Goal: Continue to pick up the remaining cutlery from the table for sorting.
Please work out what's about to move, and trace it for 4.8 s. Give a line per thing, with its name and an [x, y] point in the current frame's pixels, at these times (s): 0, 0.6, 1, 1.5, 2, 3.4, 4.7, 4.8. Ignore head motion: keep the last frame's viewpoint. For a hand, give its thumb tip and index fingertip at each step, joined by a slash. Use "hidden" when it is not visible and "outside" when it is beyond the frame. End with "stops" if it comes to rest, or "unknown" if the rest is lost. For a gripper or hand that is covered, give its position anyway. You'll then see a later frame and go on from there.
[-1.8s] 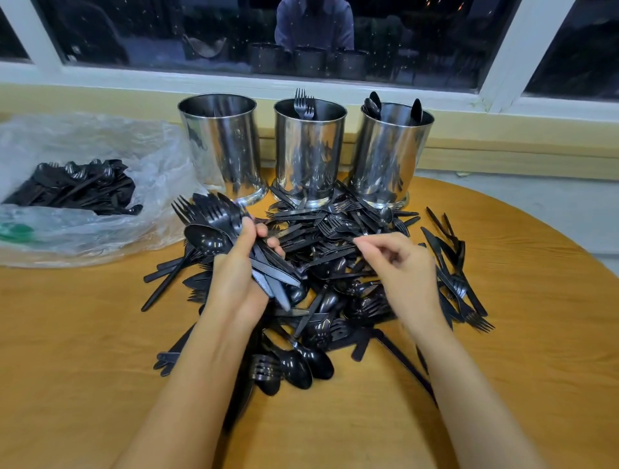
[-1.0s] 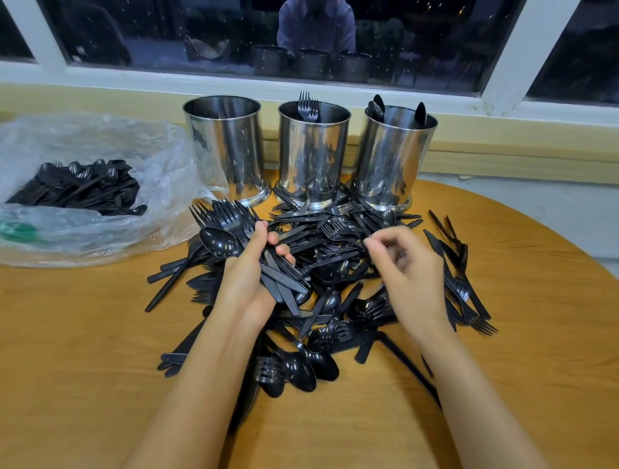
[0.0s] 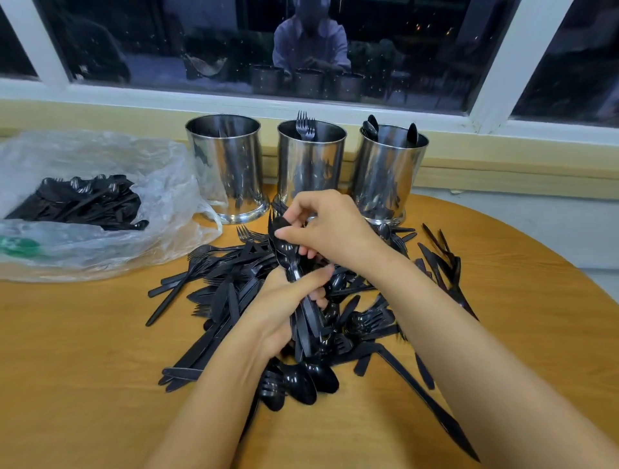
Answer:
bunch of black plastic cutlery: [295, 276] [252, 257] [252, 259] [265, 261] [280, 266] [251, 355] [267, 305] [264, 300]
black plastic fork: [294, 271] [270, 262] [269, 264] [279, 266] hidden hidden hidden hidden
black plastic spoon: hidden hidden [331, 283] [390, 255] [325, 254] hidden hidden hidden
left hand: [339, 269]/[321, 270] [281, 236]/[280, 250] [280, 237]/[280, 252] [293, 245]/[289, 258] [295, 237]/[311, 256] [299, 332]/[290, 365] [302, 291]/[324, 304] [297, 288]/[319, 302]
right hand: [277, 231]/[285, 228] [355, 289]/[349, 277] [329, 281]/[326, 273] [402, 232]/[419, 252] [327, 198]/[327, 203] [429, 307]/[410, 286] [408, 270]/[400, 268] [389, 254]/[380, 254]

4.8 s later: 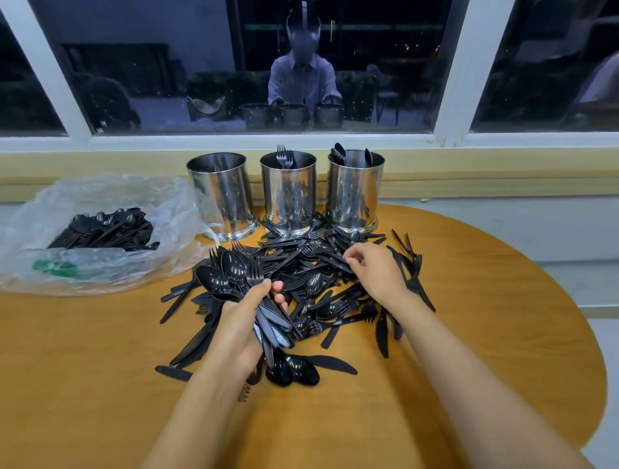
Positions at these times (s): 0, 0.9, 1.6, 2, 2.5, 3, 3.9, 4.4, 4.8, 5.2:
bunch of black plastic cutlery: [244, 289] [233, 284] [223, 278] [224, 280] [231, 281] [225, 278] [228, 279] [228, 281] [216, 277] [211, 255]
black plastic fork: [344, 261] [266, 257] [246, 281] hidden hidden hidden hidden hidden hidden hidden
black plastic fork: hidden hidden hidden [344, 257] [267, 261] [251, 278] hidden hidden hidden hidden
black plastic spoon: hidden hidden hidden hidden hidden hidden [347, 243] [257, 248] [231, 258] hidden
left hand: [271, 281]/[282, 287] [254, 264]/[268, 275] [248, 264]/[255, 272] [252, 267]/[258, 273] [247, 259]/[261, 272] [256, 264]/[264, 269] [255, 265]/[261, 268] [249, 256]/[263, 272] [223, 245]/[256, 266] [243, 243]/[255, 247]
right hand: [350, 254]/[344, 254] [283, 282]/[282, 276] [340, 251]/[339, 250] [353, 253]/[350, 252] [280, 277]/[278, 271] [271, 291]/[263, 289] [349, 242]/[355, 240] [278, 264]/[274, 258] [258, 273]/[257, 273] [259, 240]/[251, 239]

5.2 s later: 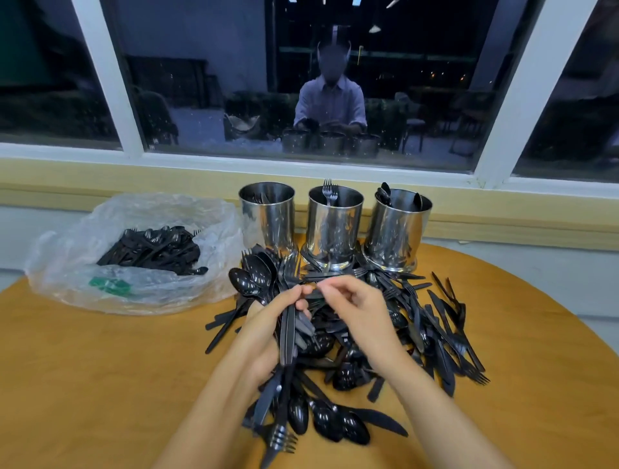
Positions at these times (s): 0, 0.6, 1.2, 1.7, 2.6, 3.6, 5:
bunch of black plastic cutlery: [273, 298] [288, 284] [275, 281] [263, 283] [211, 229] [252, 247] [259, 266]
bunch of black plastic knives: hidden [304, 244] [304, 269] [309, 276] [288, 148] [260, 194] [260, 194]
bunch of black plastic forks: hidden hidden hidden hidden hidden [272, 225] [368, 183]
left hand: [305, 289]/[315, 293] [325, 308]/[313, 302] [300, 281]/[311, 280] [297, 275]/[296, 279] [238, 223]/[238, 233] [280, 238]/[293, 245] [282, 255]/[294, 270]
right hand: [321, 288]/[314, 286] [295, 233]/[290, 248] [290, 232]/[283, 246] [311, 240]/[294, 248] [290, 109]/[291, 124] [259, 223]/[259, 218] [371, 156]/[371, 163]

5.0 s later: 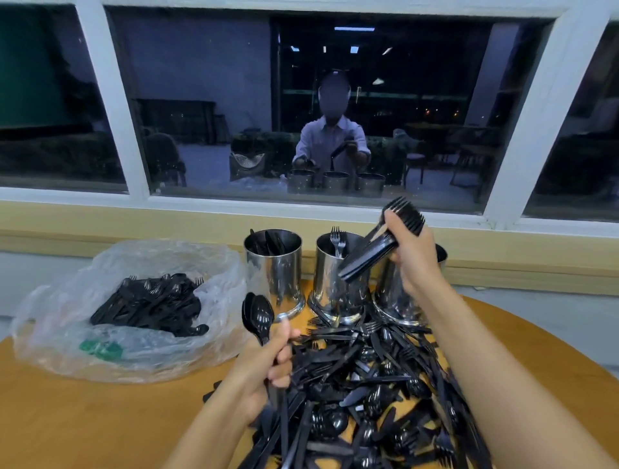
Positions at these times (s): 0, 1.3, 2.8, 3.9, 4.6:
bunch of black plastic cutlery: [265, 334] [333, 311] hidden hidden hidden
bunch of black plastic forks: [382, 240] [345, 246] stops
small bunch of black plastic forks: hidden hidden [360, 324] [361, 338] [274, 321]
left hand: [291, 321]/[304, 336] [352, 316]/[363, 333] [360, 327]/[360, 318] [354, 330]/[372, 338] [281, 329]/[293, 328]
right hand: [385, 212]/[384, 219] [344, 295]/[342, 285] [403, 292]/[396, 288] [367, 328]/[375, 327] [346, 327]/[342, 324]

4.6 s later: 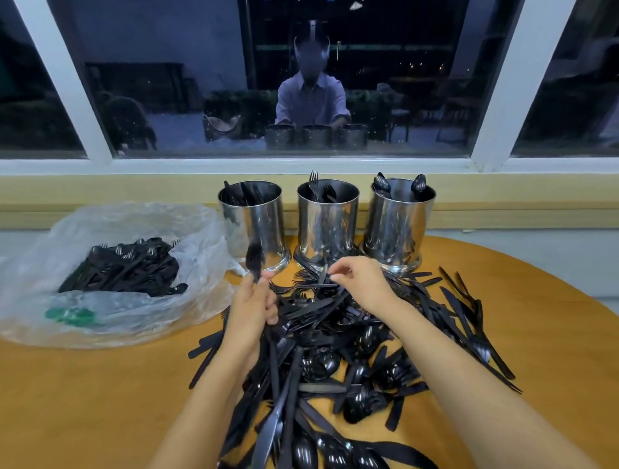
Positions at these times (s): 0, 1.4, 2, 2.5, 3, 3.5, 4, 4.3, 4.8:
small bunch of black plastic forks: [255, 271] [274, 295] [249, 289] [245, 287] [248, 288] [246, 287] [264, 295] [260, 293] [251, 287]
black plastic fork: hidden hidden hidden hidden [293, 281] [289, 275] [268, 290] hidden hidden
black plastic fork: hidden hidden hidden hidden hidden hidden hidden [312, 286] [322, 243]
left hand: [263, 279]/[276, 276] [272, 276]/[284, 292] [254, 278]/[268, 281] [250, 279]/[264, 281] [252, 279]/[266, 281] [249, 279]/[265, 277] [264, 279]/[278, 287] [267, 278]/[280, 281] [260, 277]/[272, 281]
right hand: [333, 273]/[329, 271] [305, 313]/[302, 309] [304, 284]/[287, 271] [285, 261]/[283, 260] [299, 287]/[287, 283] [284, 232]/[284, 228] [289, 251]/[283, 248] [316, 285]/[310, 286] [337, 217]/[332, 215]

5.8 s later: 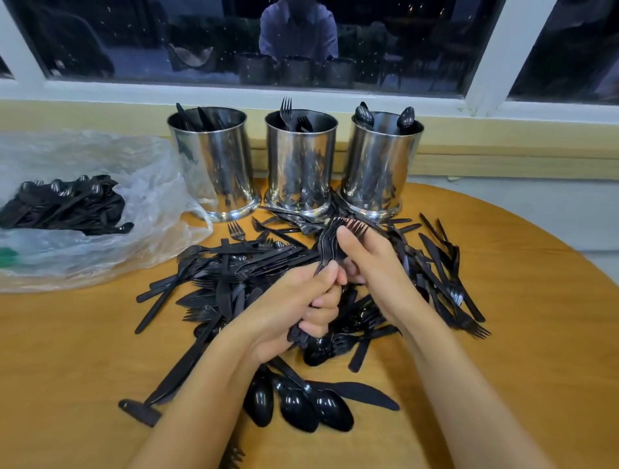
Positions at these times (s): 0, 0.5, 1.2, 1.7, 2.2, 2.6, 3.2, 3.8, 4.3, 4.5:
small bunch of black plastic forks: [324, 271] [332, 306] [237, 260] [240, 261] [245, 268] [247, 264] [244, 263] [245, 265] [250, 266] [250, 262]
black plastic spoon: hidden hidden [320, 260] [346, 211] [322, 233] [239, 256] [225, 269] [230, 266] hidden hidden
black plastic knife: hidden hidden hidden hidden hidden hidden [324, 260] [332, 233] [290, 246] [250, 259]
left hand: [339, 263]/[345, 285] [360, 305]/[366, 321] [256, 237]/[267, 234] [260, 238]/[272, 235] [271, 239]/[281, 243] [276, 224]/[277, 252] [249, 241]/[261, 246] [252, 236]/[266, 250] [271, 236]/[274, 250] [272, 235]/[274, 256]
right hand: [334, 232]/[326, 235] [311, 251]/[320, 273] [311, 260]/[302, 248] [352, 208]/[354, 208] [349, 234]/[343, 233] [297, 266]/[292, 265] [343, 255]/[335, 248] [345, 242]/[335, 252] [311, 253]/[296, 242] [284, 273]/[285, 268]

